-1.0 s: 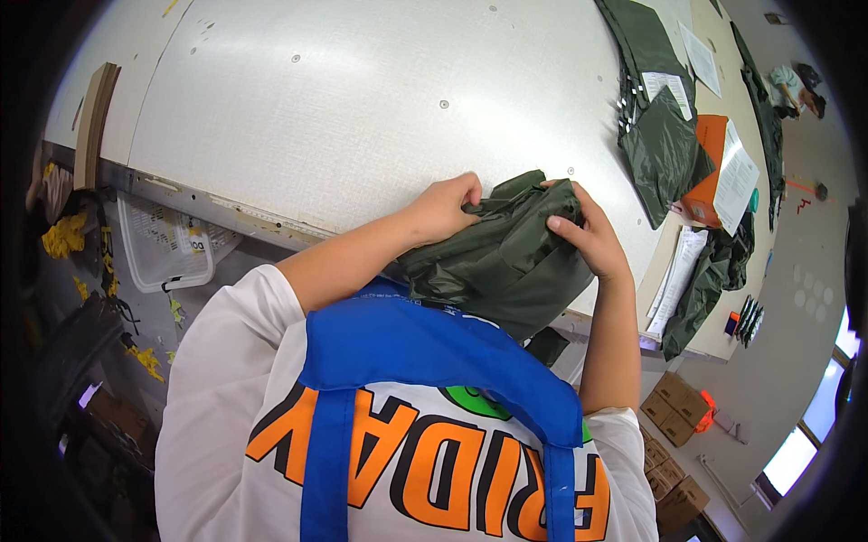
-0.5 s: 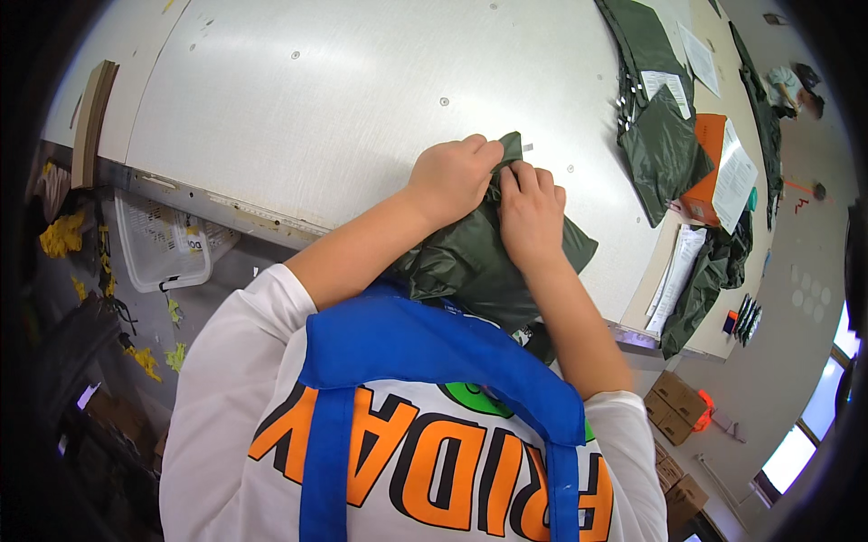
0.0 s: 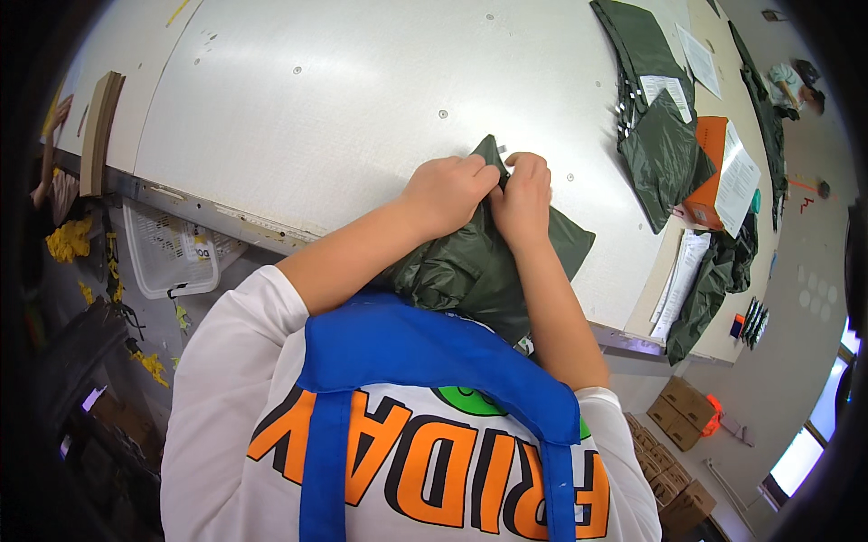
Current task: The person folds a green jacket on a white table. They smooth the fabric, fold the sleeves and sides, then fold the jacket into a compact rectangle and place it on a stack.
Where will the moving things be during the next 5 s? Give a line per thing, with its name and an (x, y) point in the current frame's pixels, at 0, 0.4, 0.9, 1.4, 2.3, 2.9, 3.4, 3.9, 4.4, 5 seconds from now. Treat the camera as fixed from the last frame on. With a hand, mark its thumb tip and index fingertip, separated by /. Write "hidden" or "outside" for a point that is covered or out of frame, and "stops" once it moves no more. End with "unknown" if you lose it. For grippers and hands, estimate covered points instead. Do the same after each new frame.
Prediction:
dark green jacket in its pouch: (491, 249) (483, 241) (519, 224) (507, 229) (512, 218) (525, 224) (520, 229) (526, 229) (503, 240) (516, 246)
left hand: (478, 187)/(481, 184) (401, 215)/(407, 210) (441, 211)/(437, 209) (444, 225)/(434, 223) (460, 188)/(456, 178) (484, 214)/(487, 204) (478, 202)/(483, 194) (452, 246)/(448, 240) (425, 282)/(416, 276) (450, 217)/(446, 196)
right hand: (500, 180)/(512, 161) (498, 190)/(512, 172) (481, 235)/(482, 210) (467, 247)/(466, 215) (465, 237)/(511, 180) (486, 225)/(525, 187) (448, 266)/(451, 261) (463, 242)/(474, 244) (505, 191)/(515, 193) (498, 241)/(531, 231)

